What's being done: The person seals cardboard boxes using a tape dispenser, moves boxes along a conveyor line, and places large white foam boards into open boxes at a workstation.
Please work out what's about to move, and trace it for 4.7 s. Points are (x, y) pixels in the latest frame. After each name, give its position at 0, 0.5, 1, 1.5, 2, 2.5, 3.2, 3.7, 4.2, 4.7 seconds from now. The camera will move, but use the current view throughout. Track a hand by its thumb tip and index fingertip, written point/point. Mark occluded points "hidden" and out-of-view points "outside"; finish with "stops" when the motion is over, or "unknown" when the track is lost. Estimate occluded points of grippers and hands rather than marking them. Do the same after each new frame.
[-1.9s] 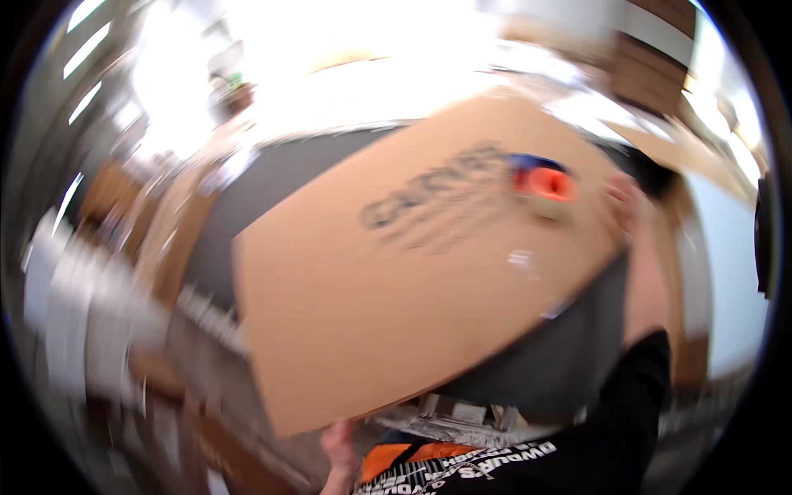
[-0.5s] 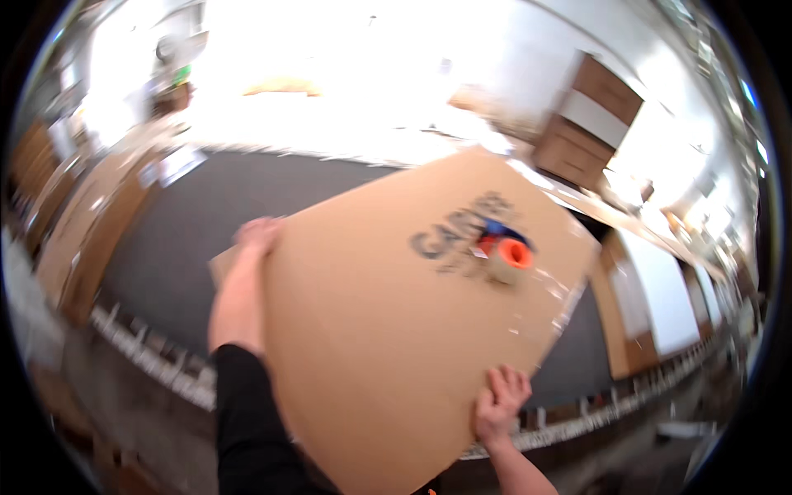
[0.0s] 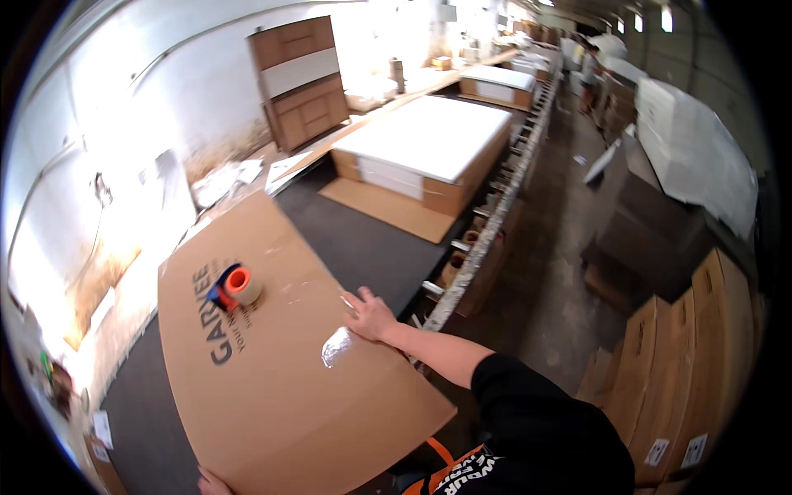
closed GARVEE cardboard box: (278, 353) (311, 365) (294, 386) (281, 376) (286, 372) (271, 390) (248, 394) (252, 396) (268, 409) (271, 414)
blue and orange tape dispenser: (235, 287) (235, 287) (235, 287) (235, 287) (235, 287) (235, 287) (208, 346) (300, 329) (469, 442) (405, 435)
left hand: (209, 465)/(206, 474) outside/(272, 488) (342, 476)/(300, 467) (387, 436)/(345, 396) (373, 421)/(348, 378) (381, 412)/(355, 375) (386, 429)/(365, 395) (363, 434)/(343, 397) (361, 441)/(336, 405) (369, 443)/(375, 426)
right hand: (351, 315)/(352, 293) (437, 371)/(386, 317) (463, 334)/(465, 327) (399, 317)/(393, 319) (420, 348)/(434, 309) (404, 300)/(393, 312) (232, 315)/(208, 310) (336, 300)/(318, 263) (483, 427)/(458, 413) (442, 411)/(407, 405)

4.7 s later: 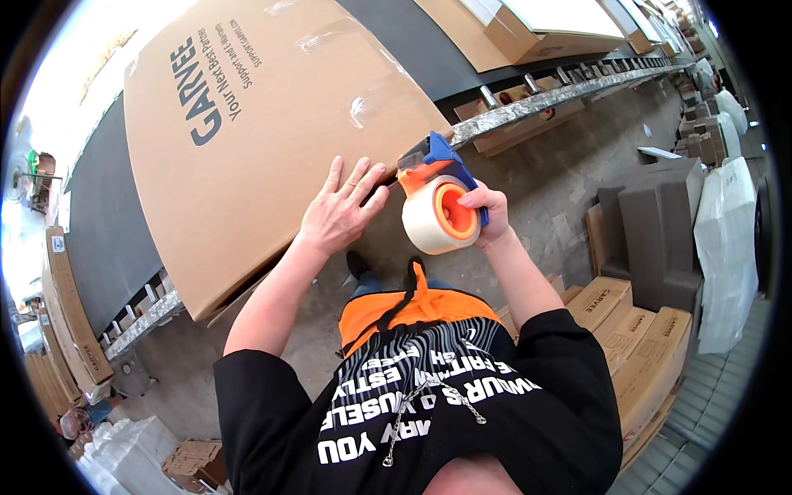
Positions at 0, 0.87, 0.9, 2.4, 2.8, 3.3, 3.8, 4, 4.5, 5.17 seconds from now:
closed GARVEE cardboard box: (272, 136) (274, 121) (273, 117) (268, 120) (253, 139) (261, 134) (239, 137) (229, 157) (200, 170) (212, 170)
blue and orange tape dispenser: (438, 198) (410, 179) (409, 178) (395, 176) (370, 95) (411, 226) (399, 248) (384, 279) (145, 261) (305, 324)
left hand: (363, 207)/(382, 188) (368, 180)/(358, 158) (368, 175)/(361, 151) (350, 195)/(329, 145) (343, 199)/(327, 143) (336, 204)/(318, 149) (336, 203)/(315, 150) (270, 252)/(245, 201) (223, 295)/(176, 255) (212, 303)/(174, 263)
right hand: (469, 200)/(433, 177) (440, 186)/(400, 155) (438, 186)/(398, 156) (424, 176)/(386, 162) (383, 112)/(385, 92) (392, 205)/(394, 198) (397, 264)/(401, 242) (378, 281)/(385, 259) (156, 264)/(161, 240) (305, 326)/(292, 307)

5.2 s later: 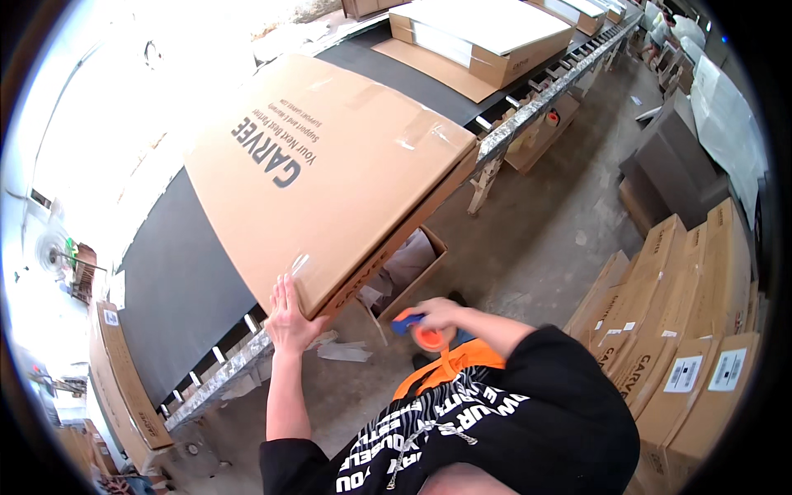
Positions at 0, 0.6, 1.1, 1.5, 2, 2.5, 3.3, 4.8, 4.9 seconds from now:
closed GARVEE cardboard box: (328, 179) (351, 151) (388, 119) (334, 150) (283, 209) (286, 218) (286, 227) (338, 158) (343, 158)
blue and orange tape dispenser: (423, 330) (484, 143) (435, 239) (411, 242) (293, 369) (265, 332) (266, 347) (437, 161) (428, 158)
left hand: (328, 317)/(288, 274) (445, 183)/(404, 148) (482, 177)/(490, 145) (459, 174)/(458, 171) (328, 317)/(339, 307) (298, 335)/(315, 337) (295, 350)/(320, 322) (431, 210)/(408, 150) (433, 210)/(410, 150)
right hand: (424, 330)/(407, 318) (496, 135)/(481, 137) (449, 236)/(438, 213) (421, 250)/(425, 226) (295, 379)/(314, 351) (262, 346)/(268, 330) (265, 354)/(269, 331) (450, 159)/(429, 147) (438, 159)/(414, 153)

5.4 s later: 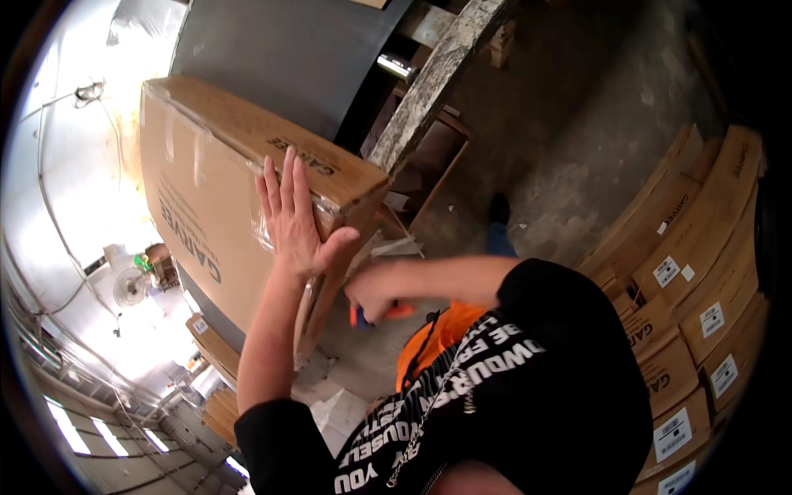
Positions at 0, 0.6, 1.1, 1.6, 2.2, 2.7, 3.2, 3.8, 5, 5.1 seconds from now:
closed GARVEE cardboard box: (235, 204) (227, 204) (222, 223) (176, 193) stops
blue and orange tape dispenser: (375, 313) (384, 170) (364, 336) (663, 204) (691, 164) (705, 138) hidden hidden hidden hidden
left hand: (359, 234)/(294, 161) (353, 234)/(293, 168) (342, 230)/(295, 175) (339, 121)/(304, 81) outside outside outside outside/(276, 28) outside outside
right hand: (387, 308)/(375, 301) (392, 151)/(356, 143) (382, 333)/(360, 334) (664, 212)/(677, 194) (619, 251)/(626, 250) (704, 119)/(707, 112) unknown

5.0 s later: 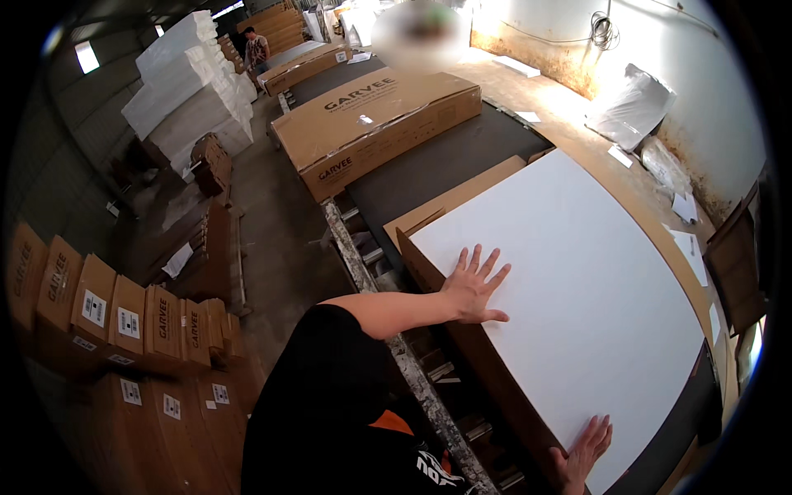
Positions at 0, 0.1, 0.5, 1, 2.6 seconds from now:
open cardboard box with foam inside: (532, 346) (540, 340) (547, 318) (534, 336) (563, 313)
left hand: (508, 319)/(508, 265) (513, 316)/(511, 265) (517, 315)/(513, 269) (517, 308)/(513, 264) (536, 417)/(560, 384)
right hand: (551, 451)/(598, 422) (555, 445)/(599, 417) (513, 401)/(555, 362) (549, 466)/(594, 438) (707, 327)/(704, 331)

